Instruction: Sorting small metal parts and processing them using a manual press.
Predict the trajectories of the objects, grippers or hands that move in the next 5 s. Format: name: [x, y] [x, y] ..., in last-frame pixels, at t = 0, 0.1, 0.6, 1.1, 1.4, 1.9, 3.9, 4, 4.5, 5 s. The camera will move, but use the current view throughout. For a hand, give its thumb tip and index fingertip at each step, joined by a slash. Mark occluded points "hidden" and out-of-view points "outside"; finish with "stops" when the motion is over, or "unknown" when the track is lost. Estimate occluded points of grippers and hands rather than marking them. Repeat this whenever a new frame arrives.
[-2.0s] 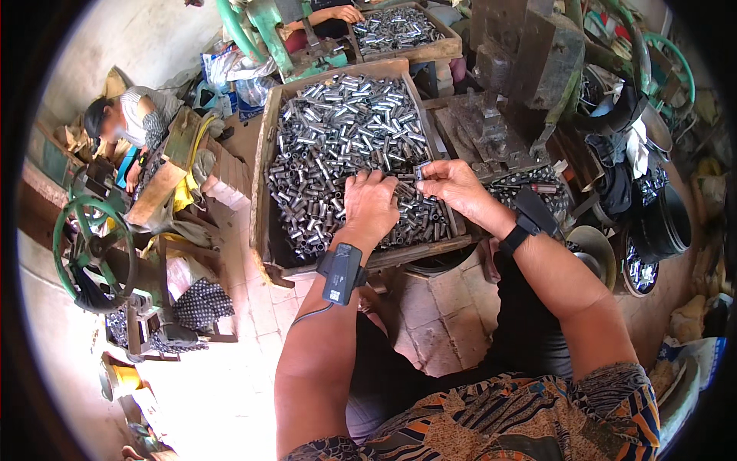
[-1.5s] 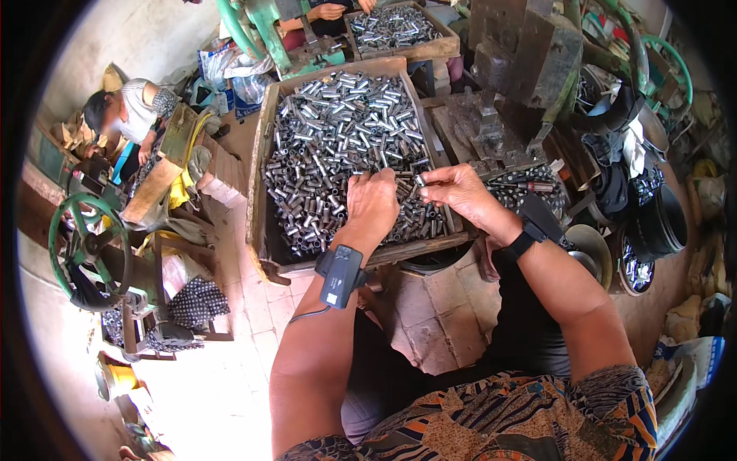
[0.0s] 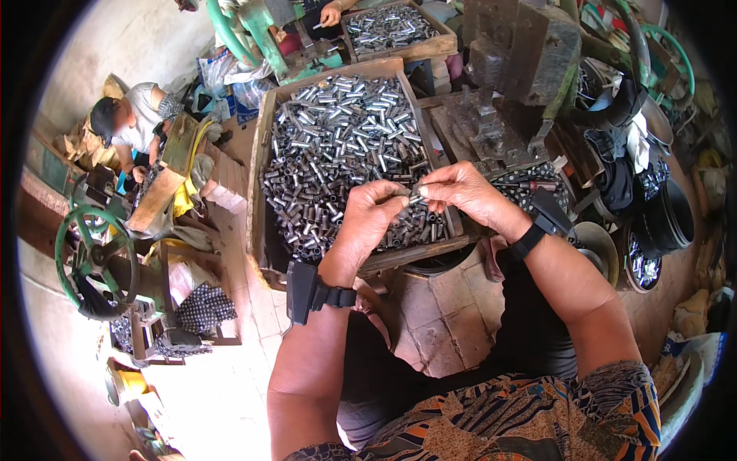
left hand: [406, 200]/[408, 197] [403, 197]/[405, 194] [403, 190]/[405, 188] [406, 187]/[407, 186] stops

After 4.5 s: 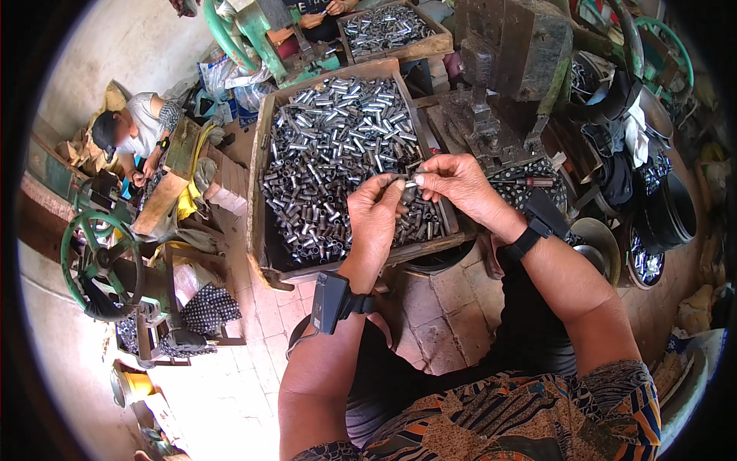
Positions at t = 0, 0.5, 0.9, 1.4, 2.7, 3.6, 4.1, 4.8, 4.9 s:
small silver metal tube: [411, 183] [410, 182] [413, 182] [415, 183] [417, 184] [413, 181] [412, 184] [421, 200] [423, 199]
dark metal sleeve: [401, 184] [398, 186] [400, 185] [403, 186] [406, 187] [401, 185] [400, 188] [412, 204] [415, 203]
left hand: [400, 182]/[403, 179] [396, 184]/[399, 181] [399, 185]/[402, 182] [403, 186]/[406, 183] [408, 187]/[410, 186] [398, 186]/[401, 179] [399, 191]/[401, 185] [412, 204]/[415, 196] [414, 204]/[417, 198]
right hand: [419, 178]/[417, 177] [423, 177]/[419, 176] [426, 176]/[421, 175] [425, 176]/[422, 175] [425, 175]/[421, 177] [427, 173]/[424, 171] [426, 178]/[422, 174] [429, 189]/[425, 193] [430, 190]/[426, 194]

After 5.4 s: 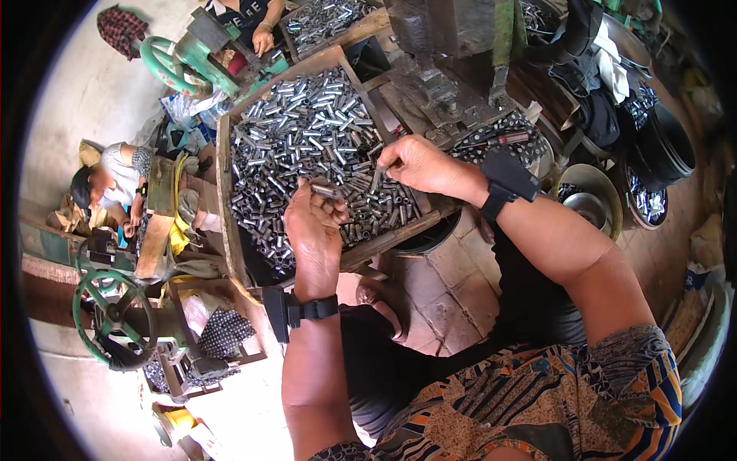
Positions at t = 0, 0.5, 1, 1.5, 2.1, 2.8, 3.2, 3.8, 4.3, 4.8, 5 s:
dark metal sleeve: [325, 191] [331, 205] [347, 195] [363, 186] [358, 184] [363, 180] [362, 183] [350, 186] [355, 181] stops
left hand: [301, 180]/[320, 182] [325, 178]/[333, 175] [364, 198]/[364, 192] [368, 190]/[366, 186] [356, 183]/[353, 174] [361, 183]/[361, 176] [360, 184]/[360, 176] [348, 186]/[347, 179] [353, 183]/[349, 176] stops
right hand: [388, 173]/[380, 166] [390, 188]/[379, 184] [380, 174]/[374, 162] [393, 176]/[377, 158] [384, 178]/[374, 174] [384, 158]/[374, 160] [383, 162]/[375, 162] [392, 164]/[388, 160] [387, 174]/[383, 165] [389, 169]/[386, 162] [387, 168]/[386, 161]

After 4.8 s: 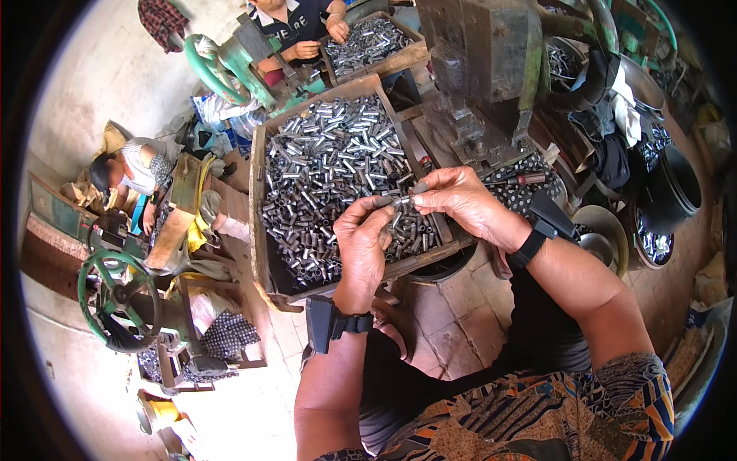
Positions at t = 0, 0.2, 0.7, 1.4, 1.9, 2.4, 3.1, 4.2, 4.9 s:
green press handwheel with black wrap: [595, 55] [595, 55] [595, 55] [595, 55] [595, 55] [595, 55] [595, 55] [591, 31] [590, 39]
dark metal sleeve: [391, 205] [391, 204] [398, 218] [398, 213] [408, 199] [417, 194] [451, 199] [433, 185] [433, 136]
small silver metal tube: [404, 201] [404, 200] [407, 214] [408, 208] [417, 192] [530, 111] [481, 182] [445, 186] [441, 131]
left hand: [389, 209]/[387, 202] [388, 207]/[386, 201] [397, 218]/[394, 215] [397, 213]/[395, 208] [407, 201]/[406, 194] [422, 198]/[421, 186] [452, 200]/[452, 194] [434, 180]/[433, 177] [433, 132]/[426, 127]
right hand: [420, 197]/[418, 190] [419, 196]/[417, 190] [421, 209]/[421, 204] [420, 202]/[414, 193] [428, 180]/[419, 186] [525, 123]/[523, 119] [489, 173]/[484, 174] [584, 89]/[592, 70] [586, 36]/[590, 41]

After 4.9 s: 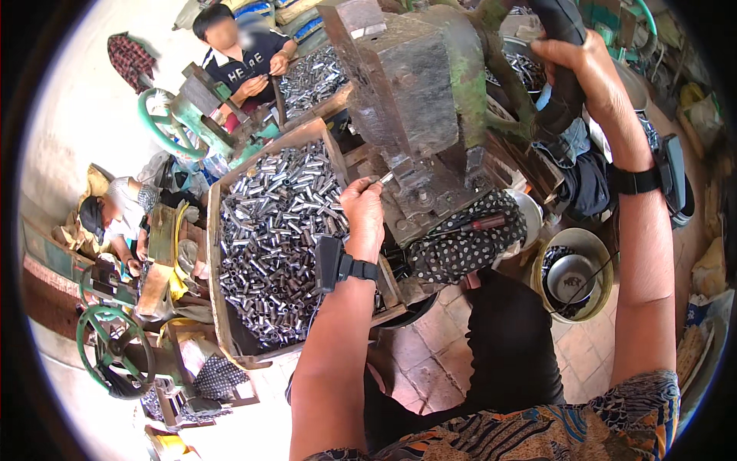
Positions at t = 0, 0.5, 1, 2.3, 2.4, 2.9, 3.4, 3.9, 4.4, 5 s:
green press handwheel with black wrap: [544, 52] [551, 60] [549, 64] [547, 67] [548, 66] [544, 70] [551, 50] stops
dark metal sleeve: [378, 184] [384, 176] [355, 205] [380, 176] [381, 178] [307, 252] hidden hidden hidden hidden
small silver metal tube: [387, 177] [391, 170] [365, 198] [386, 170] [389, 173] [312, 243] hidden hidden hidden hidden
small silver metal tube: hidden hidden hidden hidden hidden hidden hidden hidden [349, 250] [336, 263]
left hand: [378, 181]/[371, 176] [388, 174]/[383, 170] [367, 205]/[366, 205] [386, 177]/[376, 166] [390, 174]/[381, 165] [317, 249]/[316, 240] [316, 272]/[311, 268] [325, 273]/[320, 269] [331, 274]/[327, 265] [332, 274]/[330, 264]
right hand: [539, 48]/[545, 52] [532, 101]/[533, 101] [526, 108]/[532, 102] [533, 98]/[537, 97] [537, 86]/[541, 94] [536, 138]/[544, 116] [368, 248]/[361, 235] [345, 268]/[339, 258] [352, 261]/[351, 249] [344, 253]/[346, 250]

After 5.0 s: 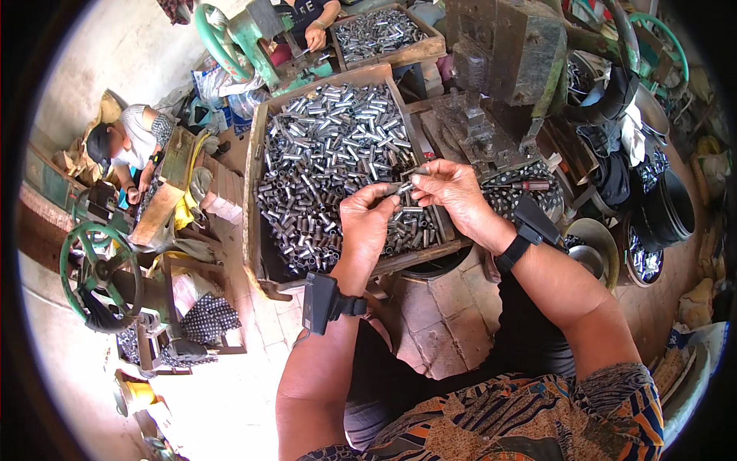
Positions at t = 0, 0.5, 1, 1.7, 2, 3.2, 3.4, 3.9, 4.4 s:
small silver metal tube: [405, 187] [413, 207] [411, 203] hidden hidden hidden hidden hidden hidden
dark metal sleeve: [390, 191] [399, 201] [400, 205] [350, 182] [353, 178] hidden hidden hidden hidden
left hand: [397, 198]/[397, 188] [412, 217]/[410, 198] [407, 207]/[404, 206] [360, 178]/[362, 184] [359, 174]/[368, 187] [388, 201]/[387, 196] [394, 205]/[393, 199] [388, 203]/[386, 192] [397, 193]/[395, 193]
right hand: [418, 177]/[417, 176] [423, 195]/[423, 192] [421, 195]/[420, 196] [620, 410]/[591, 424] [605, 422]/[584, 426] [418, 209]/[415, 199] [421, 211]/[419, 207] [423, 203]/[423, 190] [416, 204]/[414, 199]

